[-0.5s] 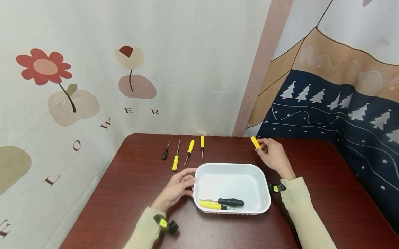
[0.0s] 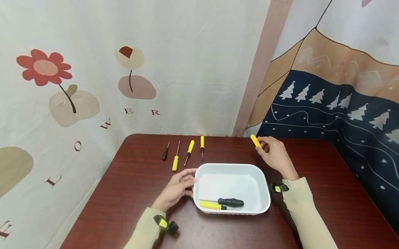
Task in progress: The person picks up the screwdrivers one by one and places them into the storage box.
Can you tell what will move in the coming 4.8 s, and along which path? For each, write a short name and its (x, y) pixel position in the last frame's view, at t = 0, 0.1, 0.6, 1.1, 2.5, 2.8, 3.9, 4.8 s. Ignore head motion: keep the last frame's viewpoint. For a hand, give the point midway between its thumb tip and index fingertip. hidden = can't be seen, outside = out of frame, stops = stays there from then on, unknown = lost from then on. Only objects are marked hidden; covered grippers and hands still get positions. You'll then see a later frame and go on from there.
yellow screwdriver with black collar: (257, 145) (256, 145) (249, 147) (241, 151) (222, 167) (221, 171) (214, 188) (212, 196)
right hand: (253, 145) (251, 144) (243, 147) (235, 152) (216, 169) (214, 173) (207, 189) (205, 197)

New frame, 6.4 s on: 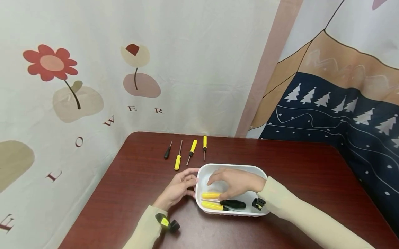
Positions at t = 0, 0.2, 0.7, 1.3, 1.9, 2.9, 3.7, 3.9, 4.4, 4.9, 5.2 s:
left hand: (194, 176) (195, 176) (195, 176) (195, 177) (195, 176) (195, 176) (188, 164) (184, 158) (170, 147) (166, 147) (166, 148)
right hand: (208, 193) (209, 191) (216, 177) (231, 163) (249, 159) (255, 170) stops

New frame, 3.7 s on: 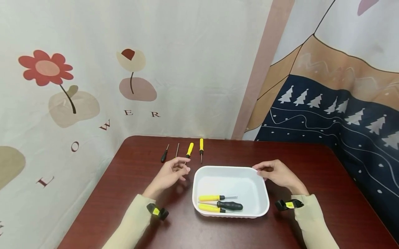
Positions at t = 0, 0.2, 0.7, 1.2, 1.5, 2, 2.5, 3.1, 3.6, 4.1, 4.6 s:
small black screwdriver: (165, 155) (165, 155) (165, 155) (165, 155) (165, 151) (167, 150) (168, 150) (169, 148) (178, 148) (189, 149) (203, 155)
left hand: (184, 166) (180, 160) (167, 150) (162, 150) (162, 151) (162, 152) (161, 152) (163, 150) (173, 150) (184, 152) (198, 157)

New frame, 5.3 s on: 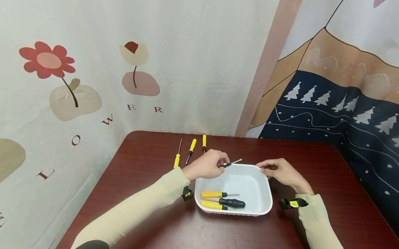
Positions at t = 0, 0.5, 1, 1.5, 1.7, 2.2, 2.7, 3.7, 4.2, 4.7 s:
small black screwdriver: (227, 165) (239, 175) (247, 183) (251, 192) (252, 194) (251, 196) (249, 198) (244, 198) stops
left hand: (220, 168) (233, 177) (239, 186) (243, 192) (243, 194) (241, 195) (240, 196) (245, 190) (247, 182) (241, 161)

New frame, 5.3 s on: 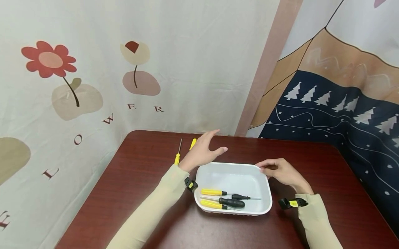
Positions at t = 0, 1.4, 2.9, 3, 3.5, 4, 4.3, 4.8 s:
long-shaft screwdriver with all-yellow handle: (178, 156) (178, 156) (179, 154) (179, 154) (181, 151) (184, 150) (187, 150) (194, 151)
left hand: (217, 140) (176, 146) (174, 154) (174, 153) (177, 149) (180, 148) (184, 148) (190, 150)

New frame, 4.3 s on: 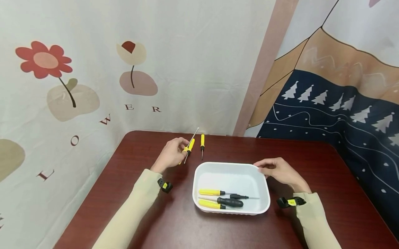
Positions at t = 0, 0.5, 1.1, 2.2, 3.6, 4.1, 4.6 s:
long-shaft screwdriver with all-yellow handle: (185, 150) (191, 151) (202, 156) (224, 169) (231, 188) stops
left hand: (182, 149) (188, 150) (199, 155) (222, 170) (228, 189) stops

